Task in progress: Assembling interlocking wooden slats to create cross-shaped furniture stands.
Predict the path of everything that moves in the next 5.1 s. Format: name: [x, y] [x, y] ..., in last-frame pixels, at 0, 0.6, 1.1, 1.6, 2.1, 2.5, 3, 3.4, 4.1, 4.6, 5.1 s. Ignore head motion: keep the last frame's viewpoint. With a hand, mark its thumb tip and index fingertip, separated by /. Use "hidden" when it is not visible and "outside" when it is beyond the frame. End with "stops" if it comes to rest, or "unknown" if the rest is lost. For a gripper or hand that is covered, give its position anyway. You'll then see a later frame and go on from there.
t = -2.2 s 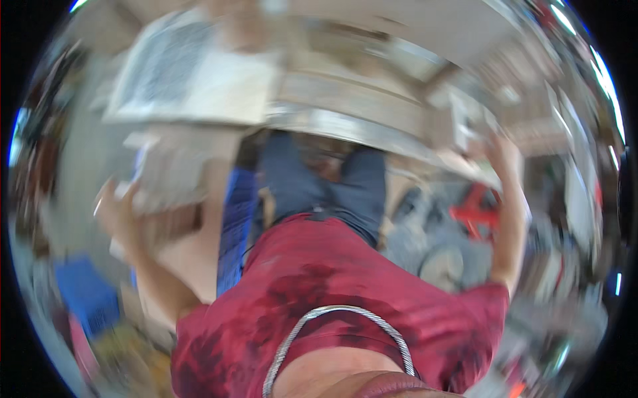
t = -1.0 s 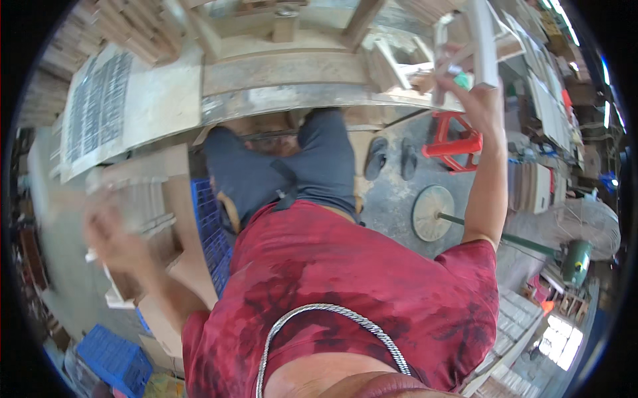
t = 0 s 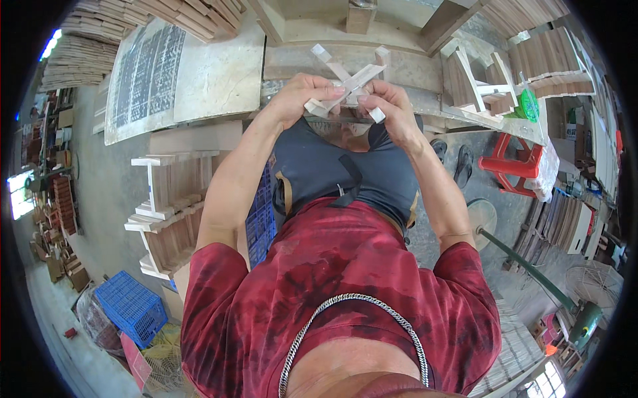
H-shaped wooden frame: [349, 87] [354, 10] [353, 9] [356, 3] [295, 88] [203, 78] [205, 73] stops
H-shaped wooden frame: [350, 86] [369, 18] [372, 15] [373, 8] [308, 85] [207, 76] stops
H-shaped wooden frame: hidden hidden hidden hidden hidden [144, 261] [150, 251] [100, 228] [307, 151] [349, 129] [341, 117]
H-shaped wooden frame: [488, 88] [488, 88] [488, 88] [488, 88] [488, 88] [488, 88] [488, 88] [486, 85] [415, 116] [350, 127] [343, 115]
left hand: [340, 91]/[341, 100] [343, 23]/[329, 27] [345, 17]/[331, 18] [348, 11]/[334, 11] [260, 75]/[273, 79] [159, 201]/[148, 200] [161, 254]/[159, 258] [115, 236]/[111, 237] [297, 181]/[296, 156] [338, 148]/[335, 134] [336, 121]/[325, 114]
right hand: [362, 100]/[360, 100] [400, 10]/[380, 12] [402, 6]/[394, 9] [399, 0]/[392, 2] [369, 93]/[336, 83] [226, 70]/[235, 63] [352, 107]/[352, 90] [506, 98]/[504, 81] [421, 136]/[424, 134] [363, 141]/[357, 130] [357, 129]/[355, 130]

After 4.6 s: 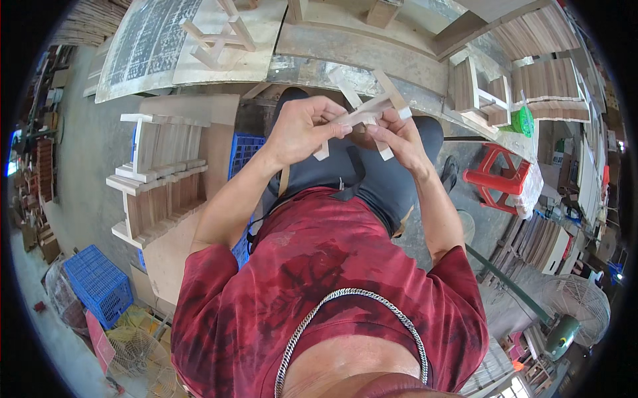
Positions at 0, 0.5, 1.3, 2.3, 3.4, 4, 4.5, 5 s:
H-shaped wooden frame: [363, 111] [356, 99] [390, 6] [365, 28] [224, 37] [217, 47] [219, 40] [219, 40]
H-shaped wooden frame: [361, 111] [357, 99] [400, 12] [376, 29] [231, 35] [223, 45] [222, 38] [222, 38]
H-shaped wooden frame: hidden hidden hidden [115, 220] [115, 220] [115, 220] [122, 214] [127, 209]
left hand: [346, 130]/[343, 117] [348, 104]/[336, 96] [373, 19]/[359, 16] [343, 30]/[335, 31] [237, 56]/[216, 52] [230, 55]/[212, 55] [113, 181]/[102, 179] [127, 216]/[122, 218]
right hand: [371, 127]/[365, 117] [366, 116]/[363, 117] [429, 19]/[415, 17] [428, 71]/[410, 53] [250, 40]/[260, 17] [247, 49]/[258, 25] [489, 100]/[493, 86] [500, 108]/[500, 99]

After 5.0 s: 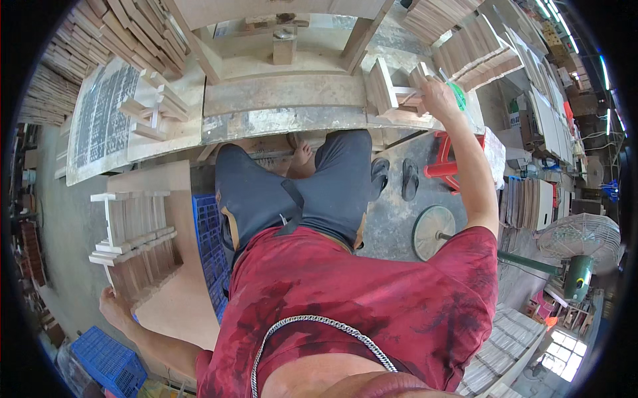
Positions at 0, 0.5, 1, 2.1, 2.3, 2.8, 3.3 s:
H-shaped wooden frame: [112, 282] [118, 267] [274, 148] [274, 43] [273, 41] [284, 34] [205, 115]
H-shaped wooden frame: [405, 90] [342, 111] [280, 147] [289, 44] [292, 44] [301, 37] [220, 108]
left hand: [114, 288]/[110, 291] [125, 271]/[111, 251] [266, 164]/[265, 158] [266, 61]/[255, 64] [266, 49]/[257, 51] [274, 41]/[265, 43] [183, 102]/[195, 107]
right hand: [425, 94]/[423, 86] [344, 138]/[346, 123] [289, 165]/[287, 155] [316, 42]/[307, 43] [320, 34]/[311, 38] [325, 30]/[319, 36] [272, 111]/[255, 104]

